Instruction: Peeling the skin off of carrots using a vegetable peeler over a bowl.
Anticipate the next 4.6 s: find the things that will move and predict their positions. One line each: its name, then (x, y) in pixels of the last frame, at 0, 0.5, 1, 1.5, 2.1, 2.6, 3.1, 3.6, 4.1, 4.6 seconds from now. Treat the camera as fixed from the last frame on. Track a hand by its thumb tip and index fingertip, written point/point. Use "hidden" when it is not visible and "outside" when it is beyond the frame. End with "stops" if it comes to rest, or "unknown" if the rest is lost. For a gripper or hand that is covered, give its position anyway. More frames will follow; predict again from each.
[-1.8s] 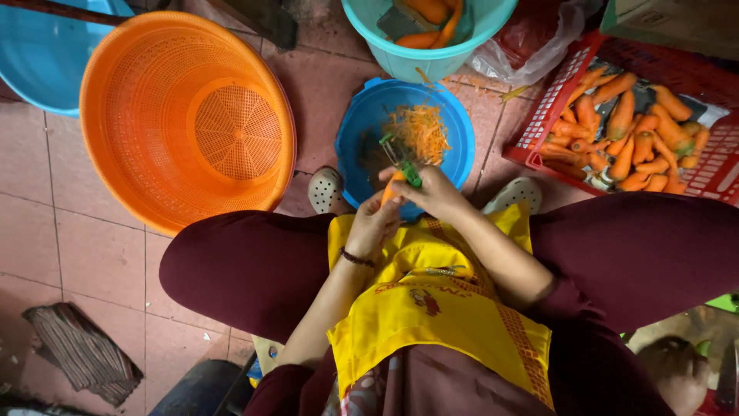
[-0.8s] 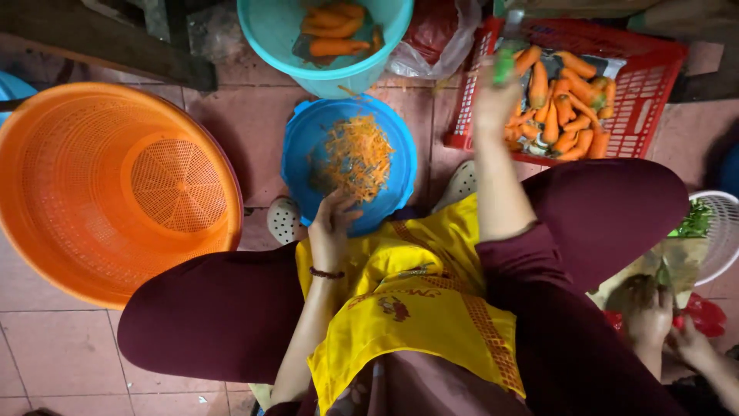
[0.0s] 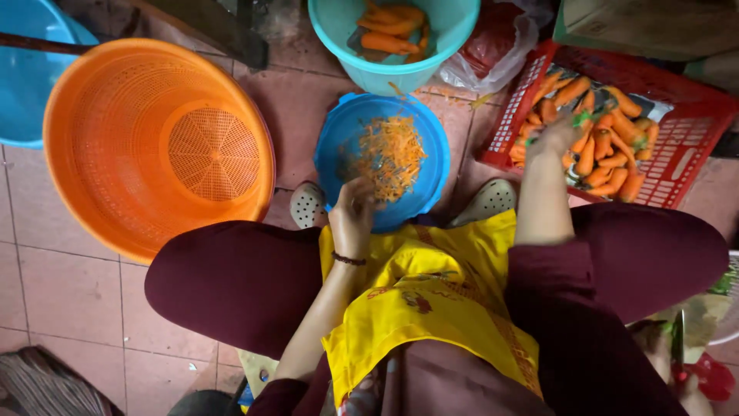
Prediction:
green vegetable peeler: (581, 119) (394, 178) (397, 163) (377, 190) (390, 156) (373, 181) (393, 154) (365, 189) (381, 162) (378, 169)
tapered carrot with a thick end: (538, 138) (349, 182) (366, 183) (357, 187) (366, 183) (367, 181) (364, 179) (358, 176) (361, 182) (352, 179)
left hand: (371, 200)/(368, 185) (356, 199)/(352, 182) (363, 205)/(363, 189) (371, 202)/(361, 186) (363, 199)/(362, 185) (362, 197)/(362, 185) (358, 196)/(360, 183) (352, 194)/(358, 185) (348, 199)/(359, 187) (341, 197)/(354, 188)
right hand: (563, 115)/(557, 112) (387, 194)/(389, 181) (401, 179)/(406, 174) (391, 195)/(394, 185) (401, 176)/(403, 167) (388, 192)/(391, 178) (402, 175)/(406, 168) (385, 195)/(391, 188) (394, 184)/(398, 176) (392, 187)/(394, 179)

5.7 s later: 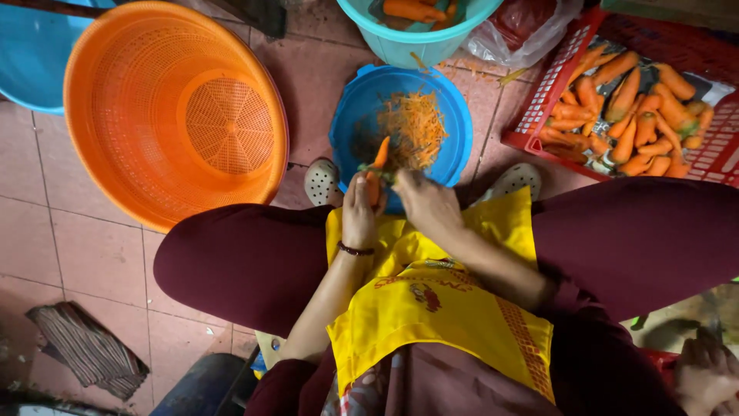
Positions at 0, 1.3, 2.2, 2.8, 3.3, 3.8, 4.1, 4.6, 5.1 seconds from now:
green vegetable peeler: (385, 177) (408, 148) (403, 147) (400, 165) (385, 177) (416, 137) (397, 160) (426, 137) (398, 160)
tapered carrot with a thick end: (378, 168) (379, 181) (378, 165) (395, 192) (378, 161) (391, 163) (386, 159) (395, 165) (387, 166)
left hand: (359, 178)/(374, 166) (358, 186)/(371, 184) (369, 180)/(371, 167) (386, 190)/(376, 180) (369, 188)/(382, 177) (376, 186)/(388, 178) (370, 182)/(382, 173) (374, 188)/(387, 177) (381, 192)/(385, 165)
right hand: (407, 182)/(411, 167) (414, 164)/(424, 164) (412, 166)/(422, 163) (387, 185)/(391, 161) (402, 186)/(404, 180) (425, 159)/(425, 150) (409, 175)/(414, 173) (430, 154)/(432, 146) (406, 174)/(411, 163)

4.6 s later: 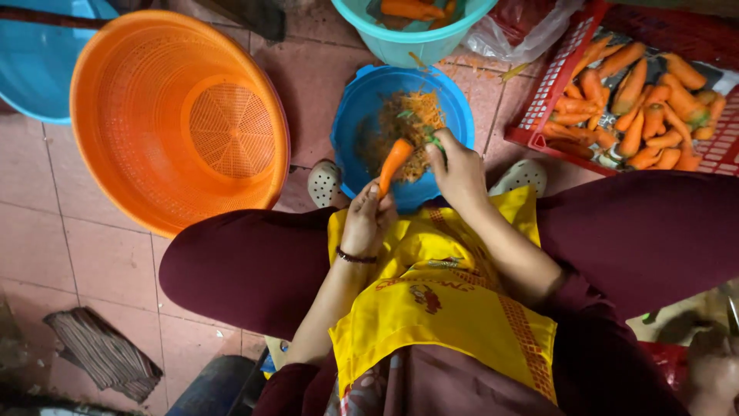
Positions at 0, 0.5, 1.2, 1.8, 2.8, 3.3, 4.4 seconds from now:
green vegetable peeler: (425, 134) (397, 158) (401, 152) (415, 136) (397, 147) (411, 144) (416, 141)
tapered carrot with a thick end: (394, 163) (386, 165) (381, 159) (378, 159) (377, 160) (379, 158) (395, 167)
right hand: (428, 152)/(430, 144) (404, 172)/(410, 161) (415, 168)/(417, 162) (425, 157)/(425, 150) (412, 164)/(412, 156) (421, 158)/(424, 153) (415, 157)/(425, 146)

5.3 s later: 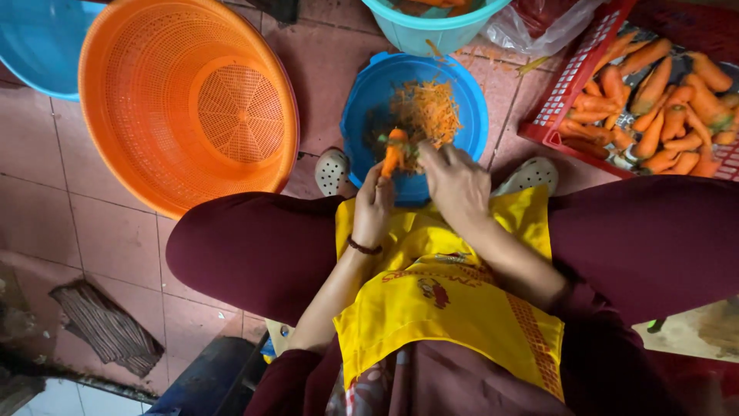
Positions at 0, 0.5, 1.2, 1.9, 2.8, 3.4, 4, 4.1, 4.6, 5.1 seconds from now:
green vegetable peeler: (405, 147) (395, 164) (399, 158) (392, 174) (418, 130) (398, 168) (424, 132) (400, 161) (413, 157) (403, 159)
left hand: (379, 179)/(392, 164) (378, 177)/(393, 171) (381, 181)/(383, 161) (380, 177)/(393, 178) (392, 181)/(405, 178) (386, 180)/(392, 164) (388, 177)/(400, 162) (386, 174)/(394, 157) (372, 176)/(384, 158) (379, 178)/(390, 160)
right hand: (423, 163)/(420, 154) (412, 172)/(407, 165) (425, 166)/(424, 156) (416, 178)/(411, 167) (431, 144)/(431, 135) (418, 174)/(413, 163) (431, 149)/(433, 140) (419, 166)/(420, 156) (416, 171)/(421, 158) (418, 167)/(424, 163)

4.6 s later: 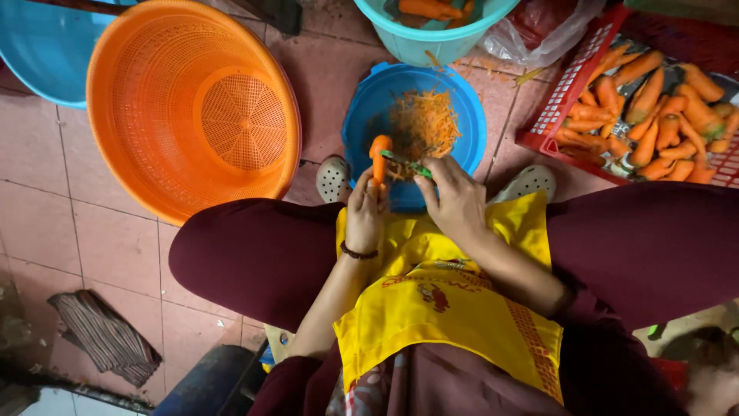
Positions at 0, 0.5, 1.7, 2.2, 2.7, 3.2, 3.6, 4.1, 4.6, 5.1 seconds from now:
green vegetable peeler: (410, 165) (400, 167) (385, 181) (416, 138) (442, 136) (412, 160) (388, 188) (405, 161) (384, 190) (380, 190)
tapered carrot with a thick end: (380, 158) (381, 156) (384, 159) (391, 164) (405, 175) (382, 170) (363, 161) (373, 168) (372, 163) (382, 174)
left hand: (370, 184)/(382, 167) (377, 186)/(388, 169) (375, 184)/(382, 194) (379, 189)/(385, 187) (391, 197)/(394, 206) (372, 179)/(386, 173) (355, 174)/(367, 175) (363, 180)/(378, 175) (360, 181)/(375, 175) (360, 184)/(372, 189)
right hand: (413, 179)/(417, 166) (415, 175)/(420, 172) (404, 183)/(409, 179) (423, 158)/(429, 152) (434, 153)/(436, 149) (406, 181)/(404, 176) (400, 201)/(405, 193) (409, 178)/(418, 174) (401, 196)/(410, 191) (399, 196)/(412, 195)

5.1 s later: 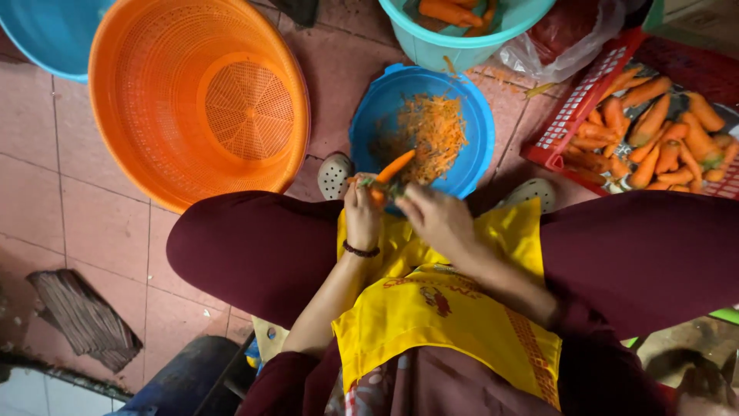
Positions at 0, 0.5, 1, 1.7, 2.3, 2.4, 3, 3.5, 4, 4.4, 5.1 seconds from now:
green vegetable peeler: (387, 190) (385, 194) (385, 189) (386, 187) (409, 174) (419, 169) (407, 163) (407, 175) (404, 178) (420, 158) (419, 167)
tapered carrot with a thick end: (389, 173) (377, 169) (374, 164) (384, 168) (397, 186) (391, 174) (390, 161) (396, 166) (396, 163) (402, 170) (393, 165)
left hand: (366, 182)/(377, 188) (344, 180)/(371, 180) (340, 186)/(365, 179) (352, 178)/(370, 181) (371, 172)/(387, 184) (380, 172)/(397, 175) (387, 183)/(384, 166) (393, 184)/(396, 177) (388, 186)/(391, 172) (392, 188)/(394, 176) (390, 185)/(396, 176)
right hand: (406, 198)/(418, 198) (398, 204)/(410, 203) (394, 205)/(407, 204) (396, 201)/(409, 196) (413, 185)/(425, 176) (414, 192)/(430, 190) (419, 176)/(423, 168) (426, 185)/(427, 178) (427, 183)/(428, 178) (432, 175)/(435, 175) (432, 177)/(434, 169)

